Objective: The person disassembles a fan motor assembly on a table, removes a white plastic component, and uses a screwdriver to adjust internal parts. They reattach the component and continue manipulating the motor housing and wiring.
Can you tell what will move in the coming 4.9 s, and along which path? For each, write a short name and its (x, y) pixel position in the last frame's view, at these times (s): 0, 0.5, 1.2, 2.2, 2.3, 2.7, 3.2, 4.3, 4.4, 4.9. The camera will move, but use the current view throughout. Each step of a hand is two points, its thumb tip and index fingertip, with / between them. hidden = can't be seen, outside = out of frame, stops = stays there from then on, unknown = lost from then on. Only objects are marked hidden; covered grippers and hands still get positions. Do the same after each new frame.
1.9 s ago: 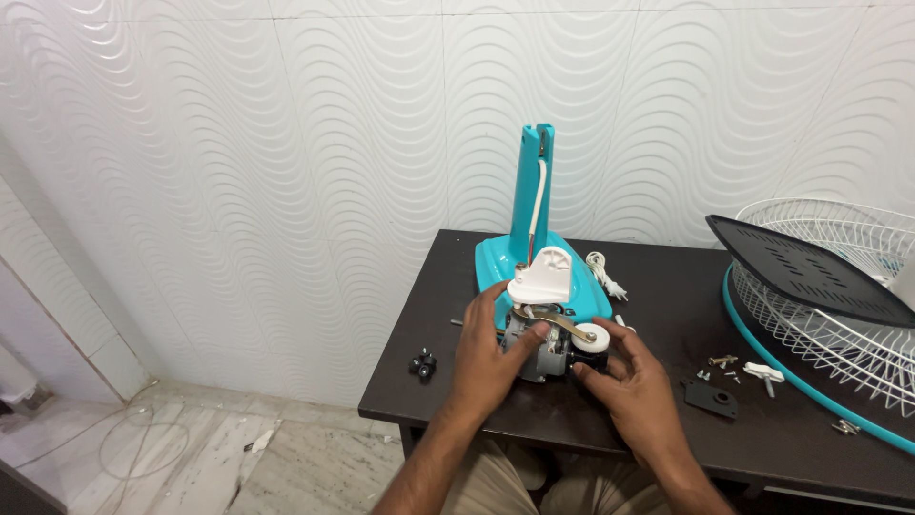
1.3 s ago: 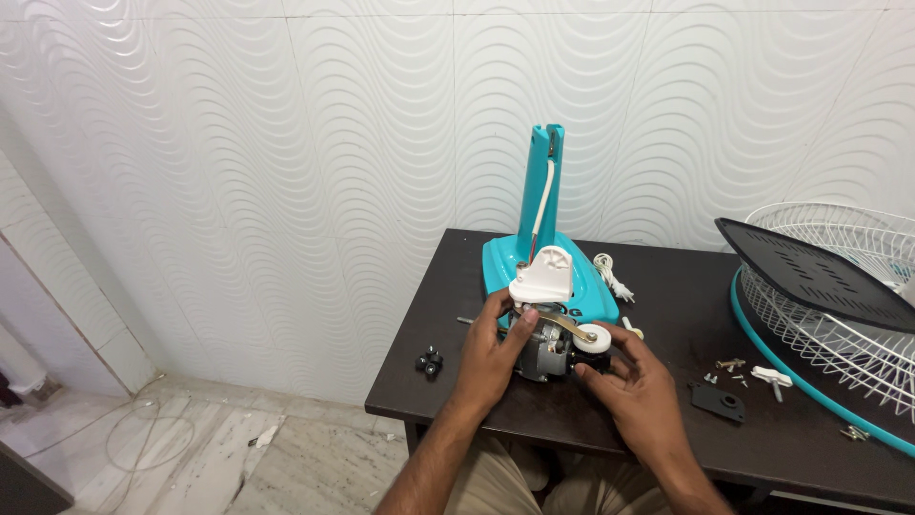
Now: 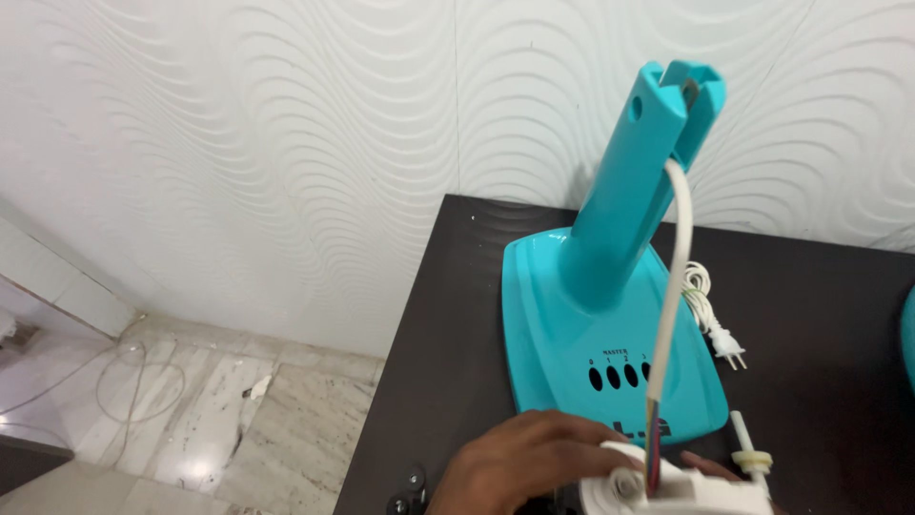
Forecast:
grey fan motor assembly with white bracket: (665, 494) (668, 499) (618, 457) (554, 376) (553, 376) (550, 367) (547, 360) (548, 350) stops
green screwdriver: hidden hidden hidden hidden hidden hidden (620, 395) (688, 366) (694, 366) (673, 307)
left hand: (606, 496)/(620, 462) (635, 513)/(655, 495) (613, 427)/(587, 386) (564, 374)/(518, 307) (569, 379)/(520, 311) (565, 360)/(530, 335) (556, 348)/(529, 318) (567, 361)/(523, 294) (568, 363)/(521, 290) (570, 364)/(506, 287)
right hand: (683, 474)/(677, 423) (683, 479)/(681, 423) (669, 470)/(678, 401) (595, 396)/(587, 347) (592, 397)/(586, 348) (602, 379)/(608, 334) (611, 405)/(615, 376) (722, 348)/(699, 350) (730, 349)/(703, 350) (698, 284)/(678, 292)

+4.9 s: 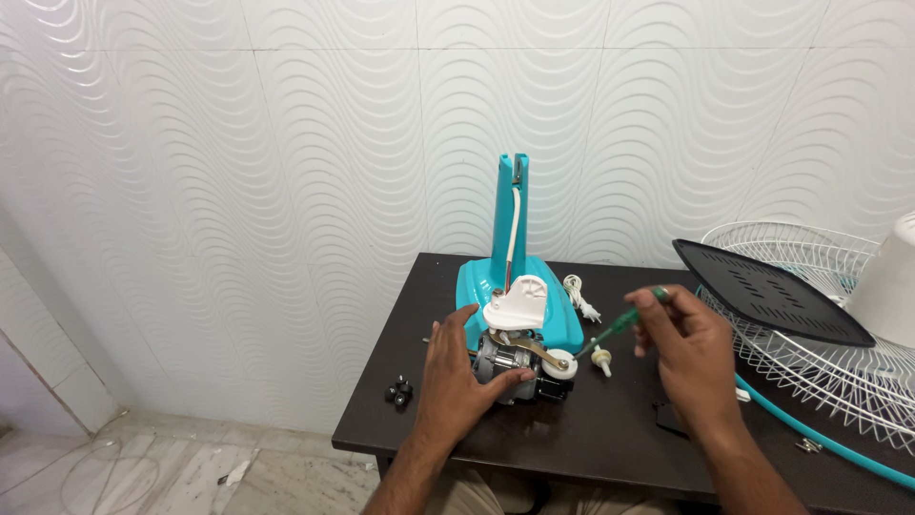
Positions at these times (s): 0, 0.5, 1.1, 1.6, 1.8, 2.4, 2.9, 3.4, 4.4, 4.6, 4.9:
grey fan motor assembly with white bracket: (515, 365) (513, 364) (514, 364) (513, 362) (513, 358) (512, 354) (510, 351) (510, 352) (505, 348) stops
green screwdriver: (623, 320) (596, 319) (621, 320) (627, 368) (608, 380) (583, 389) (589, 391) (585, 394) (585, 388) (579, 388) (575, 387)
left hand: (532, 378)/(471, 305) (523, 363)/(485, 317) (517, 365)/(502, 340) (541, 390)/(472, 300) (537, 377)/(473, 297) (527, 361)/(485, 311) (526, 356)/(485, 313) (519, 351)/(484, 307) (508, 341)/(484, 306) stops
right hand: (644, 299)/(628, 306) (602, 295)/(599, 306) (638, 296)/(624, 304) (653, 345)/(641, 359) (622, 365)/(621, 376) (602, 381)/(583, 385) (584, 387)/(574, 387) (590, 391)/(574, 390) (587, 390)/(569, 379) (581, 391)/(562, 380) (575, 391)/(556, 382)

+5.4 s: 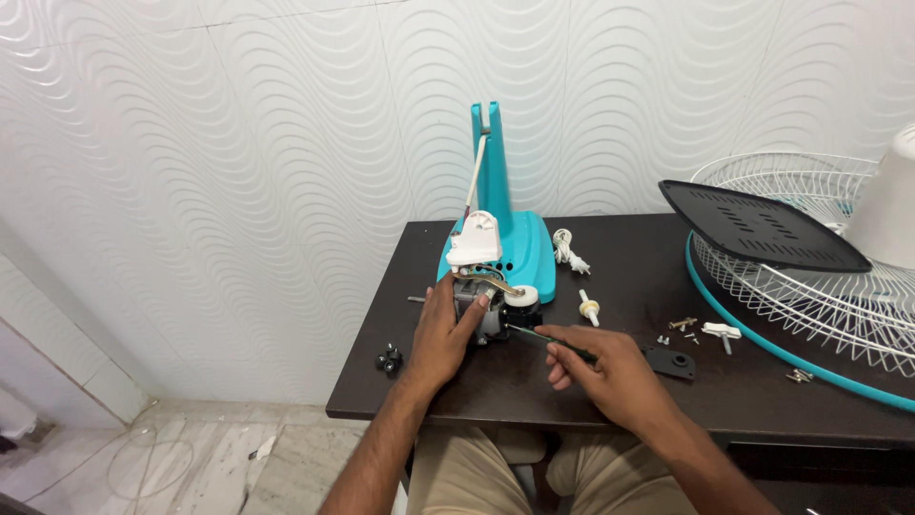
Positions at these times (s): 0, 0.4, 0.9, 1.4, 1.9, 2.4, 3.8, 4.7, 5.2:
green screwdriver: (552, 340) (539, 333) (549, 336) (540, 329) (539, 336) (527, 338) (523, 333) stops
right hand: (554, 351)/(536, 330) (556, 351)/(534, 324) (551, 343)/(538, 331) (552, 327)/(541, 348) (544, 341)/(541, 339) (539, 359)/(537, 336) (529, 335)/(533, 357) (530, 335)/(537, 370) (532, 332)/(540, 366)

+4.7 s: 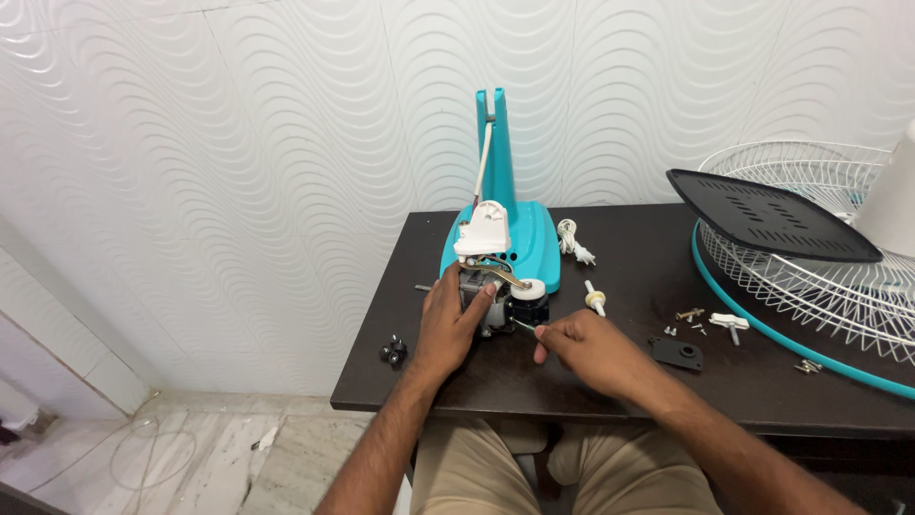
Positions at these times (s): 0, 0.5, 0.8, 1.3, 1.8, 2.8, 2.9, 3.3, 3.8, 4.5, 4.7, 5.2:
grey fan motor assembly with white bracket: (490, 299) (488, 298) (489, 296) (487, 295) (482, 292) (486, 297) (486, 297) (485, 295) (486, 303) (482, 298) (482, 295) (490, 267)
green screwdriver: (530, 328) (530, 325) (530, 321) (526, 321) (520, 321) (524, 322) (525, 324) (523, 324) (576, 294) (569, 320) (567, 322) (572, 334)
left hand: (490, 286)/(464, 260) (491, 286)/(461, 258) (491, 285)/(467, 256) (490, 282)/(470, 258) (488, 280)/(469, 259) (488, 279)/(470, 264) (488, 280)/(469, 260) (487, 280)/(467, 260) (483, 285)/(463, 251) (470, 278)/(453, 254) (461, 277)/(446, 253) (446, 256)/(466, 251)
right hand: (537, 329)/(544, 364) (539, 327)/(547, 361) (533, 322)/(543, 356) (533, 326)/(543, 351) (533, 336)/(547, 336) (531, 330)/(547, 337) (534, 335)/(554, 338) (546, 342)/(559, 338) (585, 307)/(583, 321) (569, 332)/(575, 316) (568, 337)/(576, 318) (556, 334)/(574, 320)

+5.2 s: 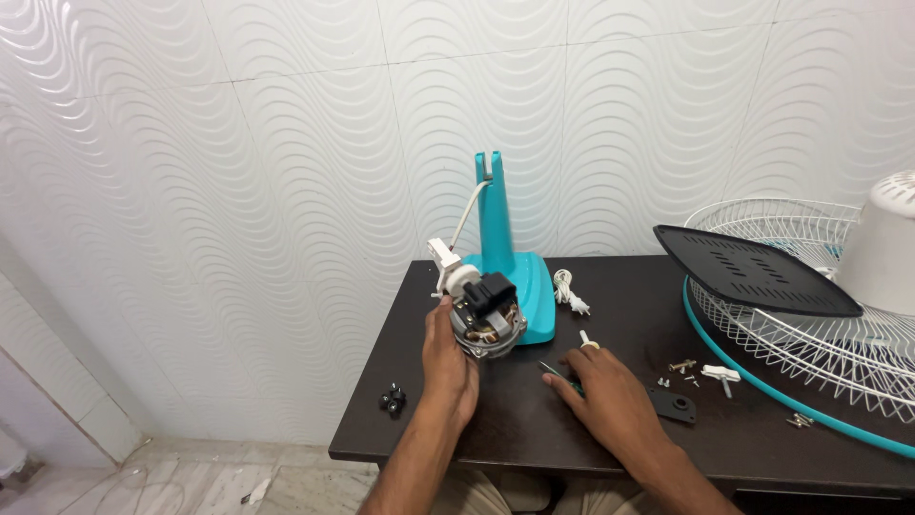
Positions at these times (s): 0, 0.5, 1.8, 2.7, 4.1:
grey fan motor assembly with white bracket: (483, 312) (494, 316) (512, 302) (517, 299) (509, 300)
green screwdriver: (563, 379) hidden hidden (584, 397) (584, 397)
left hand: (441, 301)/(461, 295) (454, 299)/(481, 293) (478, 259)/(488, 260) (457, 295)/(477, 264) (456, 289)/(471, 254)
right hand: (548, 378)/(565, 364) (506, 353)/(539, 267) (491, 334)/(514, 281) (497, 330)/(520, 274) (492, 322)/(509, 275)

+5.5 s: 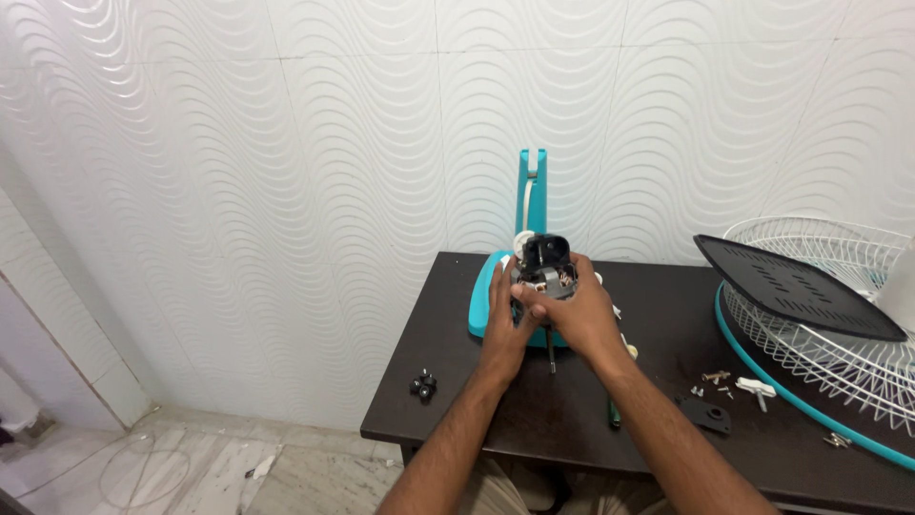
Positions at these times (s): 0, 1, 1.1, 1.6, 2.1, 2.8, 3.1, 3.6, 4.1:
grey fan motor assembly with white bracket: (545, 276) (537, 281) (538, 282) (535, 283) (533, 282) stops
white plastic gear shaft: (631, 349) (631, 349) (631, 349) (631, 349) (631, 349) (631, 349) (631, 349) (622, 347) (643, 332)
right hand: (516, 290)/(559, 259) (573, 283)/(564, 274) (573, 301)/(576, 283) (637, 355)/(631, 342) (716, 401)/(717, 384) (760, 410)/(762, 391) (647, 381)/(667, 386) (622, 362)/(638, 368) (665, 347)/(669, 344)

